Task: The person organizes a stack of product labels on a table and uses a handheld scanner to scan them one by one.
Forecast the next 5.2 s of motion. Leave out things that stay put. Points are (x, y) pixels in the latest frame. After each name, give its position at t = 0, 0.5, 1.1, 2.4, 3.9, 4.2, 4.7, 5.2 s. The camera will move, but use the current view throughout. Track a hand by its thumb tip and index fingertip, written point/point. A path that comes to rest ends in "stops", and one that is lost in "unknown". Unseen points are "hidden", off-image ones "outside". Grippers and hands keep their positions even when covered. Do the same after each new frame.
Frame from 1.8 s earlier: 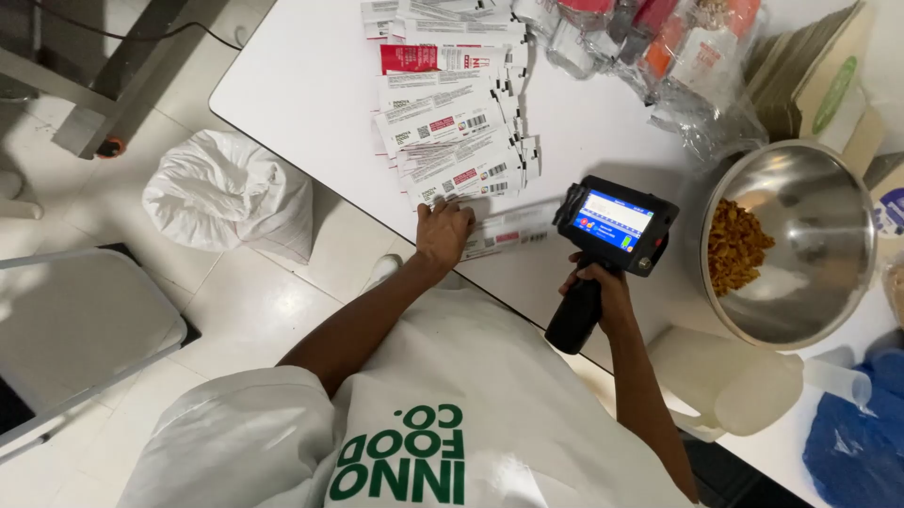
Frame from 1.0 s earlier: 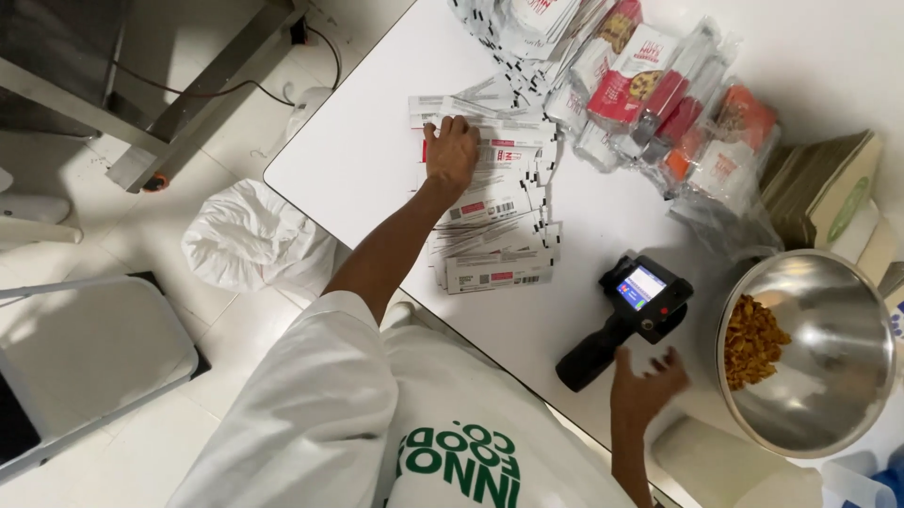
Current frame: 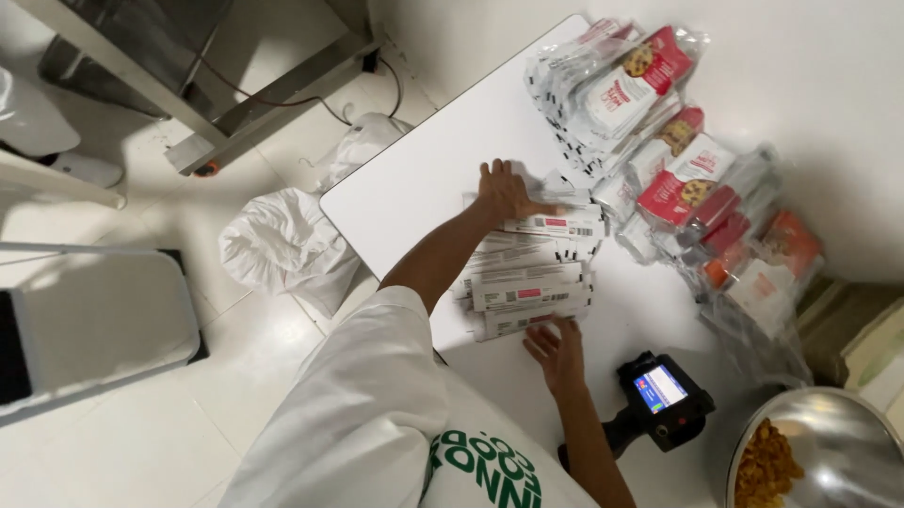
stack of red and white labels: (533, 265) (530, 296) (525, 298) (548, 318) (538, 366) (538, 364) (545, 351) (590, 352)
white barcode label: hidden hidden hidden hidden (520, 235) (488, 264) hidden hidden
left hand: (560, 217)/(514, 183) (537, 314)/(489, 277) (478, 266)/(474, 262) (558, 362)/(523, 316) (503, 257)/(503, 230) (508, 291)/(480, 254) (542, 371)/(519, 320) (557, 428)/(572, 340)
right hand: (551, 310)/(560, 314) (538, 328)/(568, 325) (525, 348)/(563, 339) (552, 352)/(561, 338) (533, 363)/(545, 362) (537, 365)/(547, 362) (537, 362)/(539, 354) (546, 406)/(582, 362)

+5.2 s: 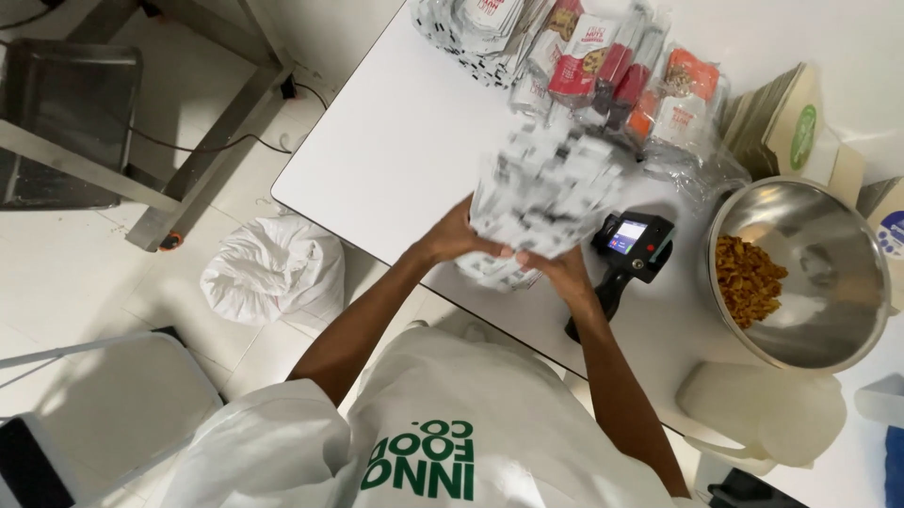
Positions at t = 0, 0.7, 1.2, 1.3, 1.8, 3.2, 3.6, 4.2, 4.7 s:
stack of red and white labels: (537, 202) (514, 277) (487, 303) (488, 291) (482, 248) (509, 267) (549, 252) (599, 259) (628, 226)
clear plastic bag: (699, 169) (699, 169) (699, 169) (699, 169) (699, 169) (699, 169) (699, 169) (689, 141) (670, 151)
left hand: (521, 258)/(513, 191) (521, 173)/(492, 121) (502, 201)/(534, 225) (468, 162)/(498, 162) (499, 247)/(478, 224) (501, 316)/(502, 251) (521, 314)/(517, 288) (643, 111)/(700, 88) (659, 131)/(669, 118)
right hand: (512, 254)/(532, 211) (572, 244)/(534, 235) (522, 258)/(491, 265) (517, 256)/(486, 257) (535, 220)/(533, 211) (500, 252)/(510, 231) (504, 242)/(542, 242) (586, 246)/(590, 237) (614, 198)/(620, 197)

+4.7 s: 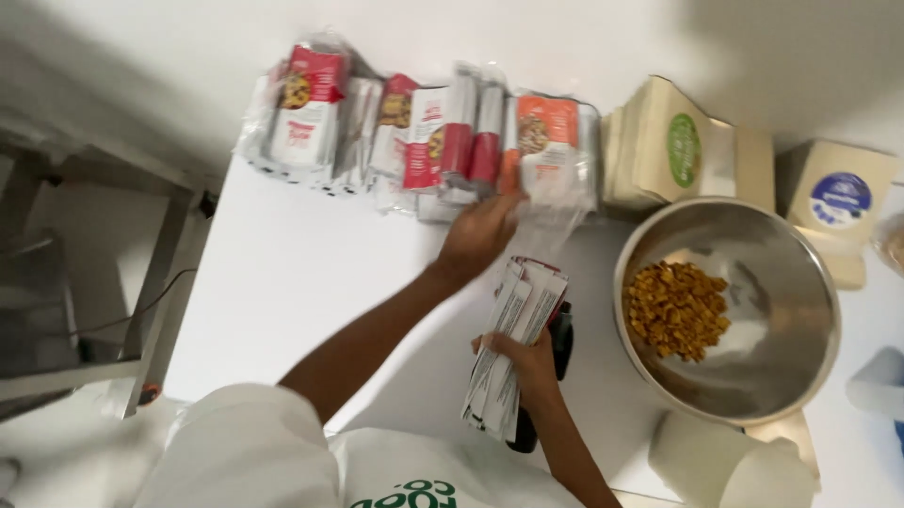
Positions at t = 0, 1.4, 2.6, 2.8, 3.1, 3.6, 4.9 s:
stack of red and white labels: (513, 346) (292, 305) (238, 264) stops
stack of red and white labels: (427, 138) (427, 138) (393, 309) (388, 323) (414, 382) (418, 448) (322, 466)
clear plastic wrapper: hidden hidden (393, 263) (402, 271) (466, 323) (486, 387) (323, 430)
left hand: (520, 216)/(526, 198) (298, 321)/(302, 302) (381, 327)/(380, 314) (365, 358)/(357, 326) (374, 404)/(370, 376) (380, 443)/(391, 448) (227, 446)/(258, 479)
right hand: (478, 337)/(495, 315) (295, 365)/(314, 324) (382, 369)/(380, 388) (398, 359)/(423, 349) (409, 378)/(417, 369) (415, 439)/(466, 393) outside/(334, 447)

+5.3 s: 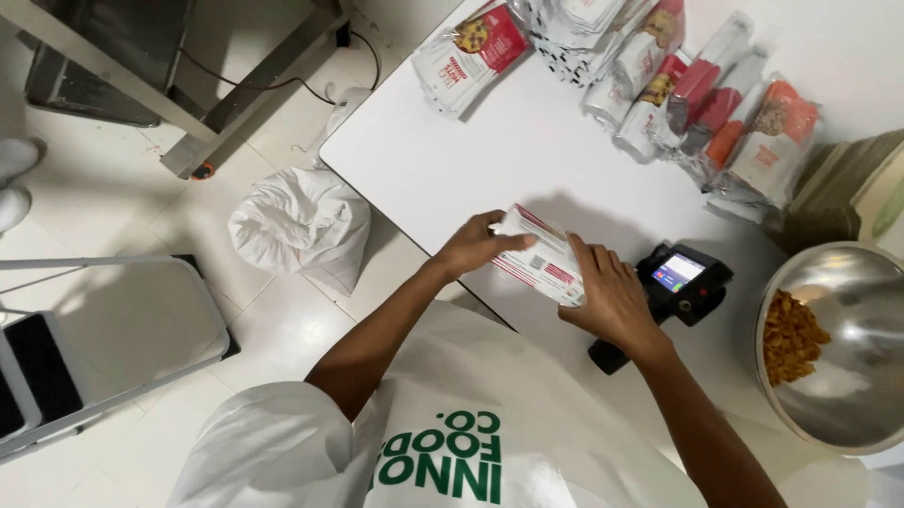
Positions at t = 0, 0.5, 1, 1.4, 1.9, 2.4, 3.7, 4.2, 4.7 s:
black handheld scanner: (675, 292) (675, 292) (674, 296) (663, 312) (583, 289) (625, 300) (628, 302) (607, 295) (597, 292)
stack of red and white labels: (540, 257) (529, 228) (557, 247) (605, 251) (582, 237) stops
clear plastic wrapper: (586, 229) (725, 215) (693, 197) stops
white barcode label: hidden hidden hidden hidden hidden (555, 200) (521, 175) (521, 175) hidden
white barcode label: hidden hidden hidden hidden hidden hidden (556, 251) (530, 201) hidden
left hand: (537, 242)/(524, 231) (484, 214)/(473, 212) (510, 237)/(483, 233) (531, 252)/(528, 235) (526, 250)/(524, 238) (511, 215)/(514, 197) (523, 251)/(523, 242) (519, 247)/(526, 232) (521, 237)/(524, 213)
right hand: (553, 304)/(572, 236) (722, 250)/(795, 209) (623, 301)/(632, 300) (628, 325)/(631, 323) (564, 312)/(562, 327) (588, 318)/(595, 321) (594, 318)/(595, 321) (582, 315)/(584, 325) (570, 316)/(570, 323)

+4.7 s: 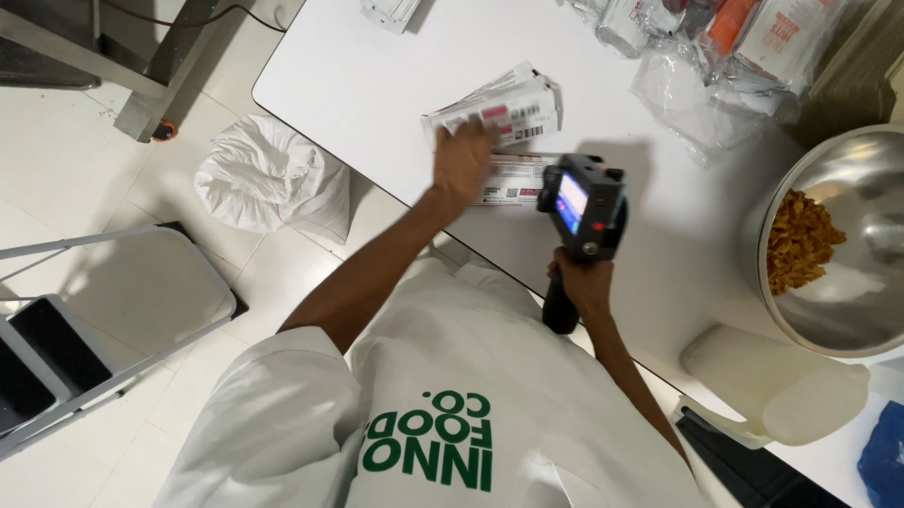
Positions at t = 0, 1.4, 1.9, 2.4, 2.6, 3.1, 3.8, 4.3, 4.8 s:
black handheld scanner: (581, 223) (581, 220) (627, 231) (612, 233) (568, 220) (599, 222) (643, 231) (574, 219) (593, 220)
white barcode label: hidden hidden (537, 178) (522, 130) (490, 114) hidden hidden hidden hidden
left hand: (492, 170)/(492, 142) (483, 189)/(491, 176) (498, 180)/(491, 170) (453, 123)/(468, 120) (500, 170)/(499, 157) (473, 133)/(471, 110) (499, 184)/(501, 169) (493, 177)/(492, 155) (472, 153)/(472, 131)
right hand: (551, 252)/(552, 260) (554, 252)/(560, 255) (585, 260)/(588, 251) (584, 257)/(591, 255) (544, 252)/(545, 258) (560, 251)/(571, 252) (596, 255)/(608, 252) (548, 251)/(550, 257) (563, 249)/(567, 253)

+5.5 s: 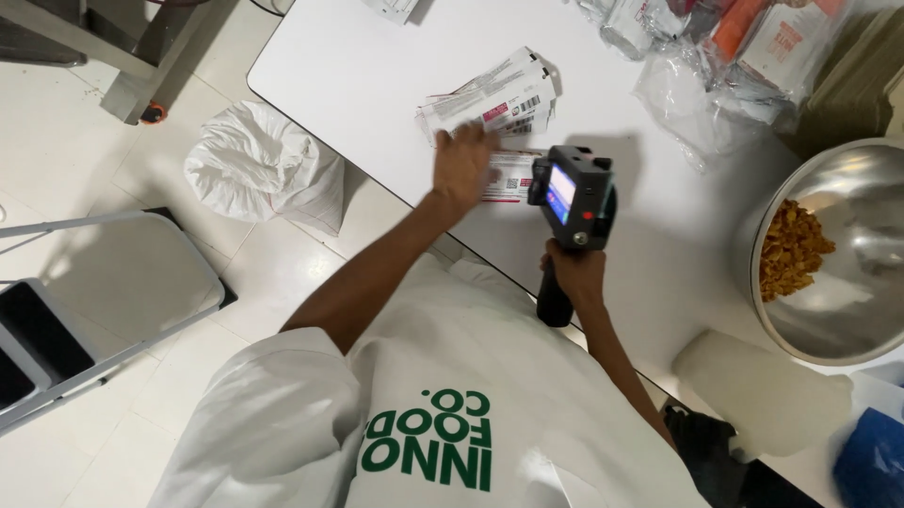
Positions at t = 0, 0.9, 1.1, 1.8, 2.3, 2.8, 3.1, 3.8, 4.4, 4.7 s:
black handheld scanner: (573, 216) (625, 227) (592, 221) (563, 219) (564, 219) (579, 221) (614, 220) (635, 227) (575, 217) (607, 223)
white barcode label: hidden (538, 175) (512, 117) (494, 115) hidden hidden hidden hidden hidden hidden
white barcode label: hidden hidden hidden hidden hidden hidden (536, 178) (492, 116) hidden hidden
white barcode label: hidden hidden hidden hidden hidden hidden hidden hidden (515, 177) (521, 122)
left hand: (493, 175)/(493, 150) (483, 177)/(494, 167) (472, 153)/(474, 133) (492, 185)/(492, 159) (495, 188)/(498, 163) (492, 173)/(493, 144) (493, 176)/(497, 167) (497, 182)/(494, 165) (490, 181)/(490, 164) (466, 150)/(467, 133)
right hand: (537, 247)/(546, 250) (572, 249)/(583, 248) (550, 250)/(565, 246) (534, 249)/(541, 254) (538, 250)/(543, 257) (544, 251)/(553, 256) (572, 247)/(580, 256) (588, 251)/(600, 255) (547, 247)/(555, 254) (563, 252)/(578, 249)

